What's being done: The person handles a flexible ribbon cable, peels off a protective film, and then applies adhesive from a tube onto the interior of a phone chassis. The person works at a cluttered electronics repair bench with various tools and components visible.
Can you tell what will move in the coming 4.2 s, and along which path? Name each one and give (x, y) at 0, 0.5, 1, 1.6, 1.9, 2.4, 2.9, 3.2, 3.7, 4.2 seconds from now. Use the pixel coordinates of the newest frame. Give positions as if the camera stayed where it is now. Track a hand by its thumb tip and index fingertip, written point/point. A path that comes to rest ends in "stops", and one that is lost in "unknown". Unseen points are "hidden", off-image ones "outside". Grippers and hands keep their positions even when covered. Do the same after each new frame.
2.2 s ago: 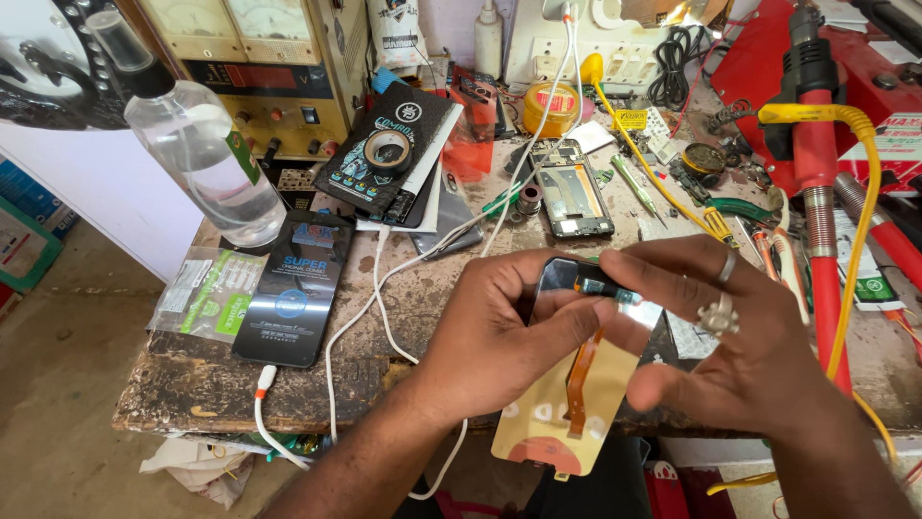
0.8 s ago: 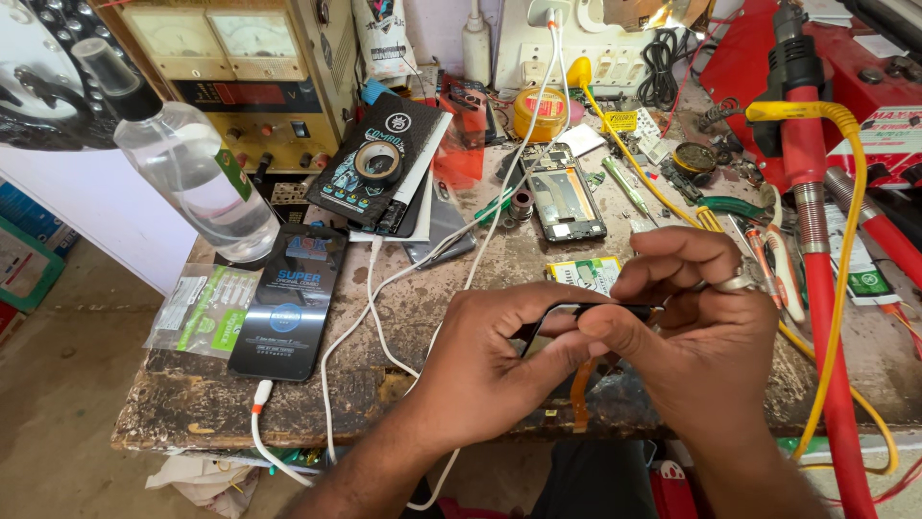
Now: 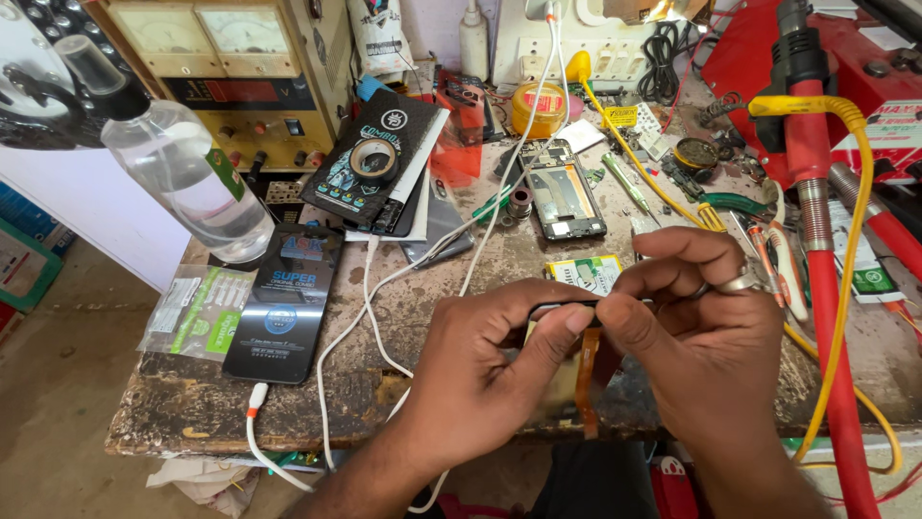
phone display panel with orange ribbon cable: (576, 363) (570, 373) (573, 378) (567, 383) (568, 381) (569, 367) (591, 314) (603, 299) (579, 285) (567, 276)
left hand: (577, 318)/(589, 312) (586, 322)/(583, 315) (582, 324)/(587, 305) (553, 310)/(582, 306) (566, 308)/(580, 297) (568, 309)/(594, 291) (575, 332)/(597, 297) (574, 329)/(598, 283) (576, 329)/(599, 282) (571, 323)/(593, 270)
right hand: (611, 307)/(644, 246) (608, 325)/(652, 252) (623, 319)/(659, 257) (615, 304)/(653, 241) (621, 306)/(656, 237) (621, 305)/(664, 234) (645, 319)/(680, 267) (594, 338)/(653, 238) (612, 331)/(665, 221) (602, 330)/(671, 221)

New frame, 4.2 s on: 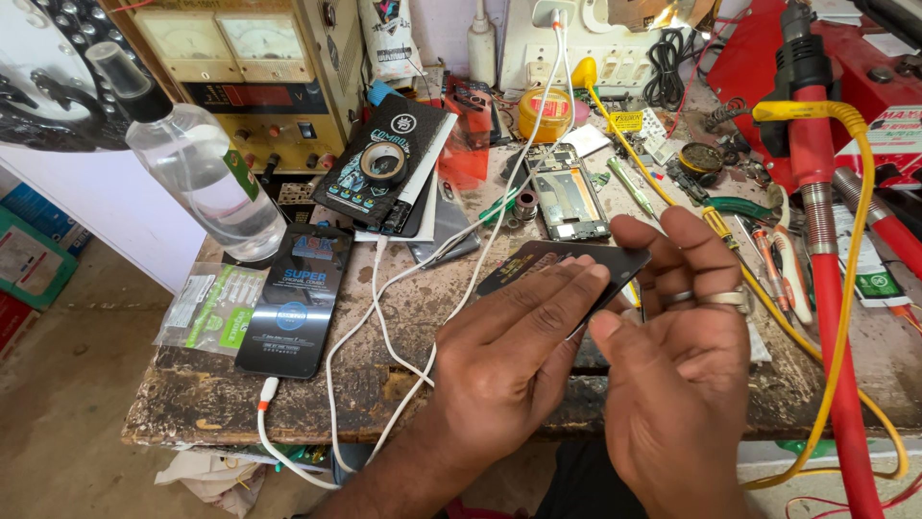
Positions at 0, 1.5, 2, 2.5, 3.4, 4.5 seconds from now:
phone display panel with orange ribbon cable: (569, 271) (569, 350) (567, 353) (575, 356) (571, 363) (584, 354)
left hand: (573, 316)/(594, 264) (550, 283)/(573, 294) (571, 288)/(582, 287) (572, 320)/(591, 300) (573, 300)/(583, 286) (577, 309)/(596, 285)
right hand: (602, 323)/(670, 219) (590, 280)/(656, 199) (609, 291)/(670, 203) (625, 304)/(702, 210) (625, 291)/(679, 207) (630, 286)/(689, 209)

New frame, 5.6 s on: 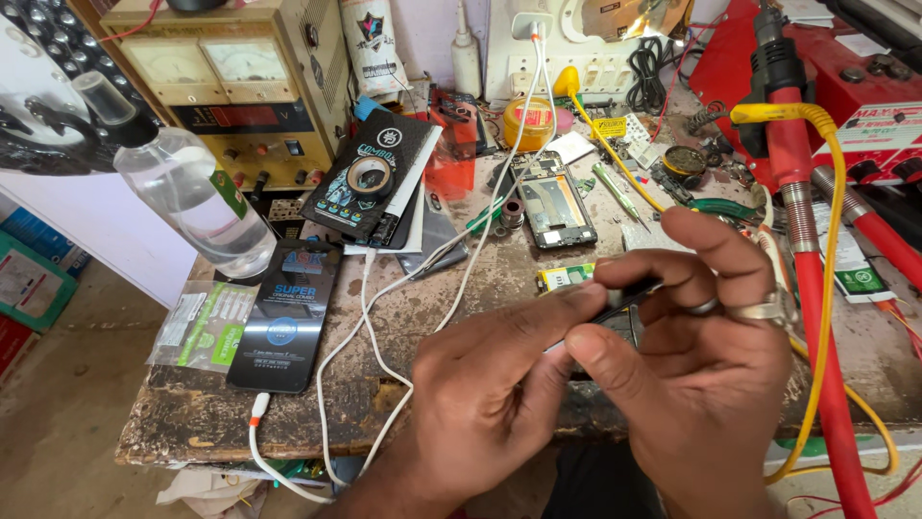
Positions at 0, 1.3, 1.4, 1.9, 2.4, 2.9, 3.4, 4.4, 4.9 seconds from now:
phone display panel with orange ribbon cable: (612, 306) (650, 266) (696, 259) (700, 259) (686, 269) (686, 258) stops
black adhesive tube: hidden hidden hidden hidden hidden hidden hidden (726, 341) (733, 383)
small black tube cap: hidden hidden hidden hidden hidden hidden hidden (611, 332) (601, 356)
left hand: (567, 340)/(588, 298) (510, 175)/(504, 123) (500, 179)/(501, 148) (518, 256)/(523, 223) (503, 264)/(504, 225) (511, 256)/(518, 227) (551, 236)/(553, 192) (619, 337)/(629, 307) (609, 311)/(589, 364)
right hand: (585, 340)/(675, 224) (733, 291)/(751, 257) (750, 296)/(792, 259) (714, 304)/(768, 255) (657, 339)/(723, 300) (885, 260)/(904, 247) outside/(913, 274) (763, 362)/(708, 321) (709, 376)/(666, 331)

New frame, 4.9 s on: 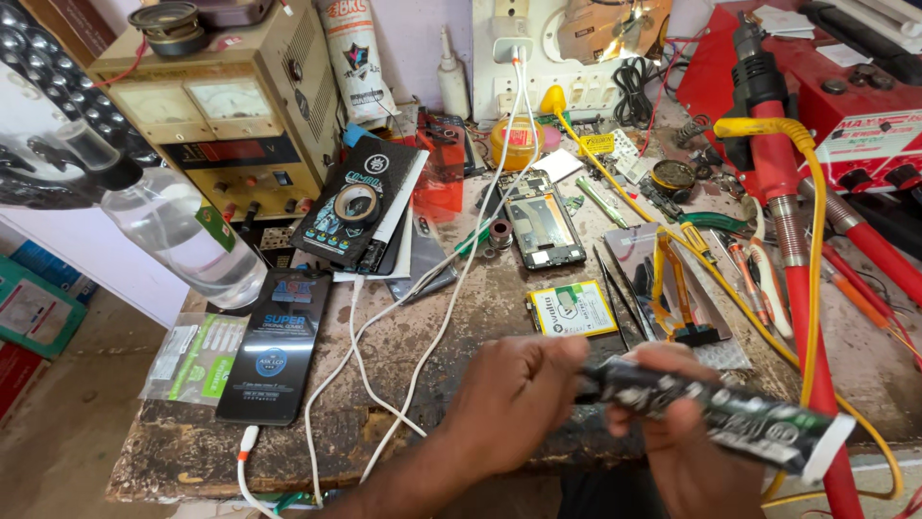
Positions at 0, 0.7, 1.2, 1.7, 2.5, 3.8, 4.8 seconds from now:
black adhesive tube: (713, 412) (721, 400) (723, 400) (723, 391) (728, 390) (703, 383) (621, 310)
black phone chassis: (542, 225) (542, 225) (542, 225) (542, 225) (542, 225) (546, 208) (480, 284)
red translucent protective film: (438, 185) (438, 185) (457, 143) hidden hidden hidden hidden
small black tube cap: (585, 382) (500, 283) (455, 230) stops
left hand: (585, 341)/(570, 394) (471, 225)/(444, 228) (430, 201)/(438, 181) (306, 217)/(277, 208) (614, 265)/(547, 203) (551, 247)/(571, 204) (439, 339)/(407, 284)
right hand: (689, 404)/(648, 356) (691, 384)/(680, 340) (681, 374)/(677, 337) (693, 372)/(677, 338) (728, 371)/(698, 330) (681, 356)/(663, 328) (594, 311)/(586, 270)

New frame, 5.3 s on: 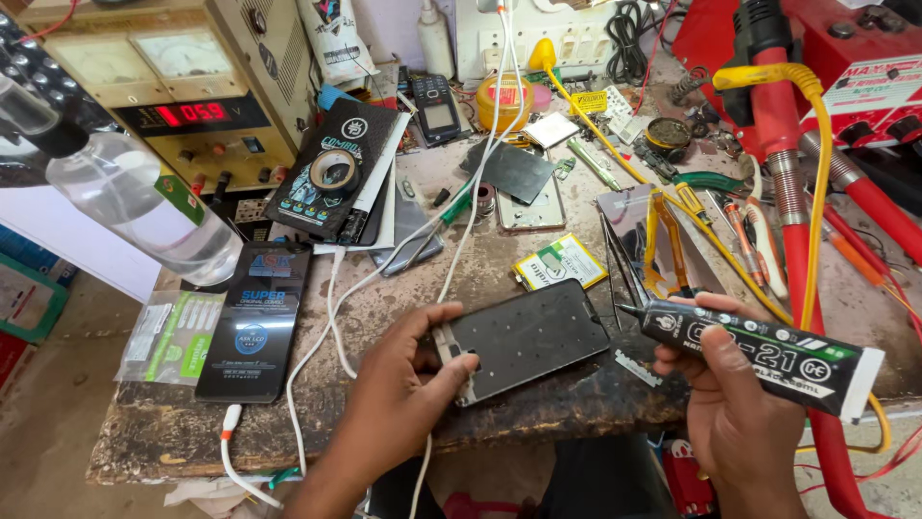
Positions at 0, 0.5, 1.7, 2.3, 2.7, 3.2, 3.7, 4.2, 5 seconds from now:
black adhesive tube: (756, 356) (659, 262) (591, 363) (588, 423) (572, 379) (566, 357) (560, 342) (577, 284) (613, 345)
left hand: (468, 366)/(457, 310) (474, 384)/(458, 324) (505, 395)/(494, 366) (577, 382)/(568, 390) (544, 293)/(586, 318) (567, 324)/(577, 287) (572, 310)/(566, 288) (537, 318)/(543, 293) (476, 457)/(397, 330)
right hand: (714, 328)/(703, 296) (638, 242)/(617, 222) (671, 351)/(640, 358) (619, 364)/(613, 364) (613, 328)/(612, 303) (599, 316)/(591, 299) (591, 306)/(584, 282) (628, 266)/(634, 243) (603, 361)/(600, 324)

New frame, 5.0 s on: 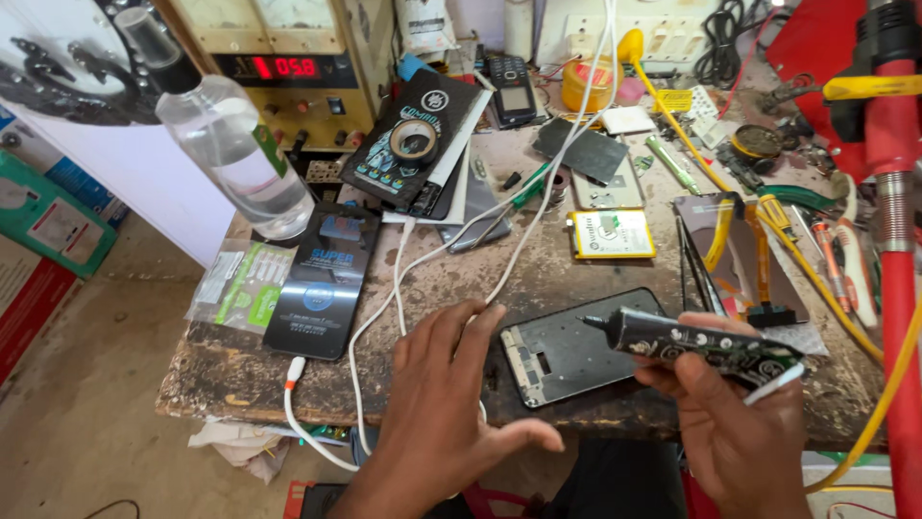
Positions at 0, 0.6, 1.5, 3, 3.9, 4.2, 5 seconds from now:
black adhesive tube: (706, 349) (699, 314) (646, 301) stops
black phone chassis: (583, 347) (596, 320) stops
left hand: (557, 440)/(489, 303) (543, 360)/(531, 278) (525, 295)/(550, 277) stops
right hand: (695, 363)/(691, 325) (685, 324)/(688, 295) (627, 307)/(640, 276) (631, 305)/(643, 279) (627, 309)/(642, 280) stops

